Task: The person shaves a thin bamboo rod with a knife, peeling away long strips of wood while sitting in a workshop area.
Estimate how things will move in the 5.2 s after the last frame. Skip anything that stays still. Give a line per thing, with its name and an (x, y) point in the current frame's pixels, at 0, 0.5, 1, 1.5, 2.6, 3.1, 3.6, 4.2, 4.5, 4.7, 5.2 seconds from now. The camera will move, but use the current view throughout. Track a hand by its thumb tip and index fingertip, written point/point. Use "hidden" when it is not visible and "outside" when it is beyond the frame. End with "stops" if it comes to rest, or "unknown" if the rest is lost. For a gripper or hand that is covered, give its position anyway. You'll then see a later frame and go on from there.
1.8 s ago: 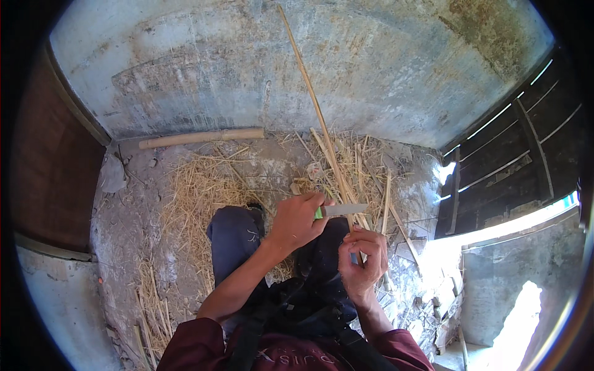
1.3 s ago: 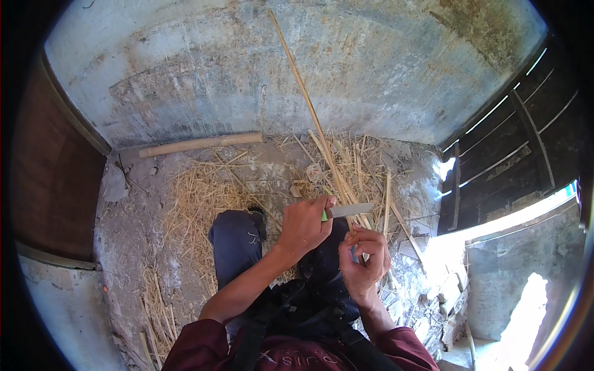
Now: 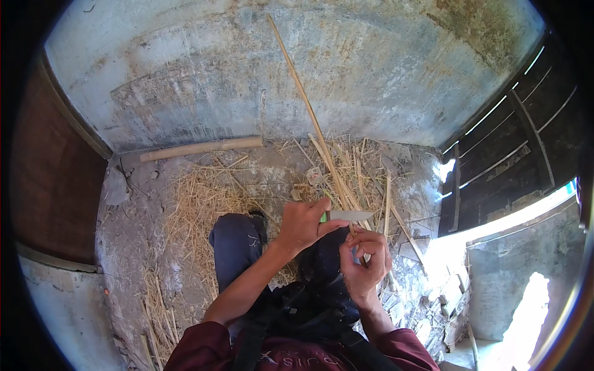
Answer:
green-handled knife: (343, 215) (337, 210) (337, 212) (340, 211) (342, 202) (343, 202) (340, 189) (345, 200) (309, 151) (336, 190) (343, 207)
left hand: (346, 227)/(325, 209) (342, 219)/(325, 209) (329, 212)/(324, 208) (331, 204)/(325, 206) (333, 188)/(325, 200) (333, 189)/(325, 202) (326, 192)/(324, 186) (331, 199)/(327, 195) (304, 164)/(301, 151) (323, 193)/(321, 189) (338, 221)/(327, 203)
right hand: (348, 240)/(360, 254) (347, 239)/(358, 251) (347, 239)/(359, 252) (350, 237)/(361, 250) (357, 235)/(363, 220) (359, 235)/(361, 221) (350, 239)/(349, 228) (351, 238)/(352, 229) (346, 240)/(346, 234) (347, 239)/(348, 232) (351, 238)/(355, 231)

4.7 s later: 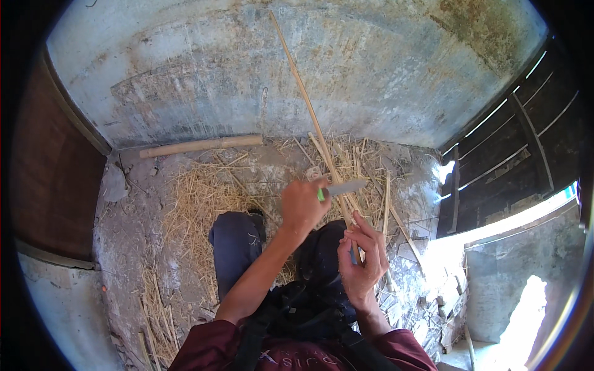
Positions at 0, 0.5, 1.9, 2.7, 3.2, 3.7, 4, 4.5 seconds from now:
green-handled knife: (338, 189) (345, 206) (352, 194) (327, 157) (353, 200) (309, 136) (353, 200) (362, 199)
long thin bamboo strip: (321, 138) (323, 137) (333, 141) (323, 137) (330, 139) (323, 136) (327, 139) (336, 137)
left hand: (325, 192)/(323, 188) (339, 220)/(329, 202) (341, 205)/(328, 200) (323, 175)/(309, 175) (341, 212)/(328, 207) (311, 151)/(300, 157) (342, 209)/(326, 206) (354, 209)/(337, 202)
right hand: (349, 239)/(350, 232) (353, 237)/(357, 230) (359, 233)/(366, 227) (356, 235)/(367, 246) (356, 235)/(372, 249) (355, 236)/(369, 250) (354, 235)/(370, 250) (363, 230)/(379, 246)

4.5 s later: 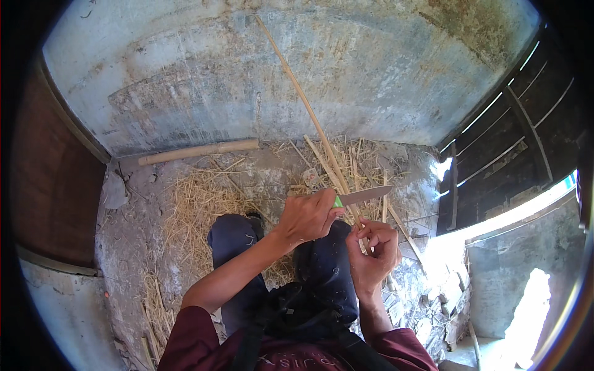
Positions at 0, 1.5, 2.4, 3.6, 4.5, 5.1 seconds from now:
green-handled knife: (353, 198) (299, 125) (335, 188) (332, 172) (330, 142) (335, 144)
left hand: (345, 208)/(328, 202) (306, 144)/(292, 150) (326, 200)/(311, 197) (319, 181)/(308, 177) (318, 156)/(305, 157) (324, 154)/(311, 155)

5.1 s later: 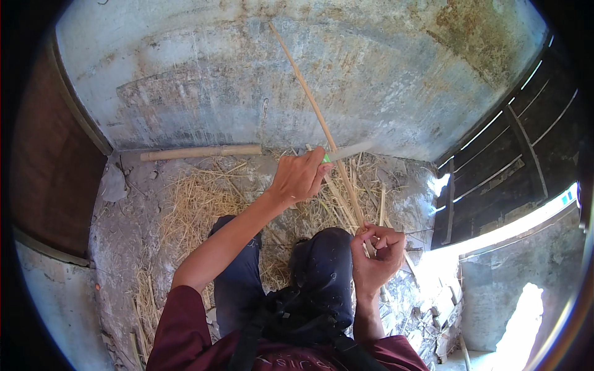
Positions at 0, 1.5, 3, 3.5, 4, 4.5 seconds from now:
green-handled knife: (341, 153) (366, 207) (345, 191) (353, 199) (320, 152) (343, 200)
left hand: (330, 162)/(317, 163) (356, 215)/(339, 205) (334, 200)/(317, 196) (341, 207)/(323, 202) (317, 168)/(303, 170) (333, 209)/(320, 203)
right hand: (359, 234)/(378, 243) (365, 231)/(389, 243) (346, 238)/(363, 251) stops

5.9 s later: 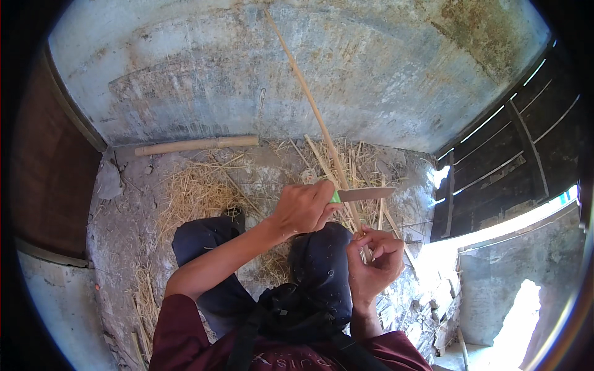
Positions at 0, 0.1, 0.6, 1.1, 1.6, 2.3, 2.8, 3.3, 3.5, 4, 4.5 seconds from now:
green-handled knife: (353, 195) (354, 194) (352, 183) (354, 195) (357, 196) (343, 191) (334, 197) (331, 197) (331, 196) (389, 183) (369, 212)
long thin bamboo strip: (327, 136) (328, 136) (327, 135) (328, 137) (328, 136) (321, 136) (311, 135) (310, 139) (310, 137) (306, 141) (291, 156)
left hand: (341, 204)/(326, 199) (342, 206)/(327, 201) (340, 196)/(323, 190) (342, 202)/(325, 195) (345, 210)/(328, 203) (342, 208)/(332, 200) (340, 215)/(331, 222) (335, 217)/(329, 212) (333, 219)/(330, 210) (333, 217)/(334, 217) (313, 221)/(316, 218)
right hand: (355, 238)/(374, 252) (355, 239)/(375, 251) (354, 237)/(373, 252) (356, 237)/(375, 251) (356, 239)/(376, 250) (352, 239)/(368, 247) (349, 241)/(364, 229) (328, 215)/(337, 203) (323, 211)/(333, 204) (385, 190)/(386, 185) (359, 228)/(362, 214)

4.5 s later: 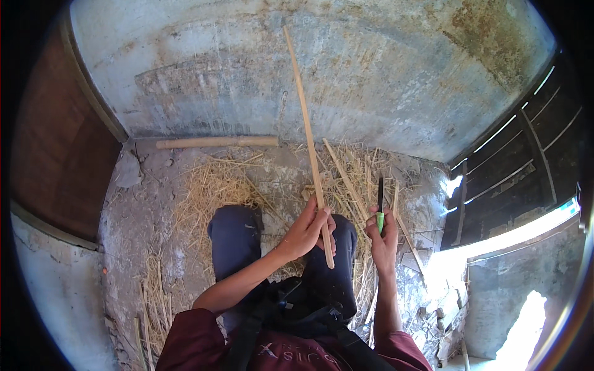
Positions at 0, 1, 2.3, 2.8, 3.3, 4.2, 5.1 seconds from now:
green-handled knife: (381, 206) (277, 204) (277, 200) (277, 193) (271, 201) (281, 165) (274, 182)
long thin bamboo strip: (311, 148) (276, 151) (274, 151) (274, 152) (273, 155) (275, 149) (269, 149)
left hand: (328, 209)/(330, 208) (271, 206)/(289, 219) (273, 207)/(290, 212) (275, 208)/(284, 219) (275, 209)/(287, 212) (270, 209)/(283, 223) (269, 211)/(278, 226)
right hand: (370, 221)/(374, 208) (289, 211)/(291, 204) (286, 205)/(291, 201) (288, 193)/(292, 192) (281, 203)/(286, 200) (290, 176)/(290, 174) (283, 180)/(289, 179)

